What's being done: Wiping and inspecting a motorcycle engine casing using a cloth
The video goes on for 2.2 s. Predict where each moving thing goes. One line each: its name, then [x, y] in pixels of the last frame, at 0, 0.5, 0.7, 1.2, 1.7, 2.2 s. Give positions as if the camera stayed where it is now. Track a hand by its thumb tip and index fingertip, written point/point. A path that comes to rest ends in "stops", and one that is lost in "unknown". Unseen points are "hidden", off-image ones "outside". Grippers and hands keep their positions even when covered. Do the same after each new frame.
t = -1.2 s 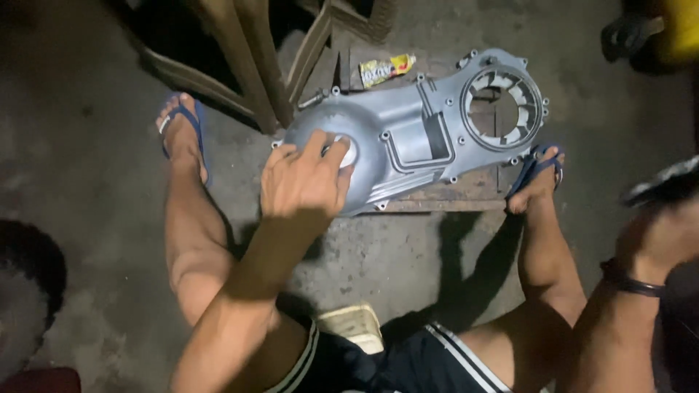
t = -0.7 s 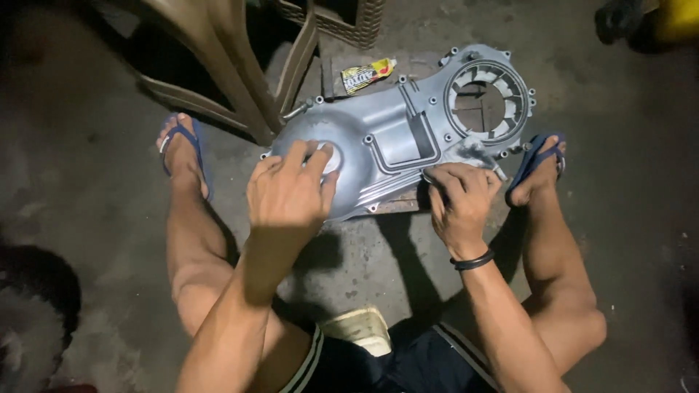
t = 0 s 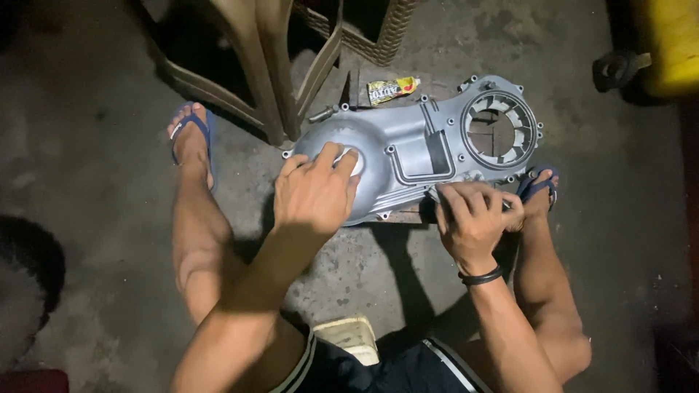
dirty grey cloth: [470, 191] [459, 196] [440, 201] [461, 199] [443, 194] [440, 200]
left hand: [352, 181]/[352, 156] [354, 177]/[353, 157] [357, 176]/[356, 156] [359, 176]/[360, 157] [360, 171]/[360, 156] [371, 175]/[370, 156]
right hand: [441, 189]/[443, 184] [430, 194]/[431, 186] [405, 204]/[405, 196] [441, 195]/[435, 189] [422, 196]/[423, 198] [411, 211]/[410, 201]

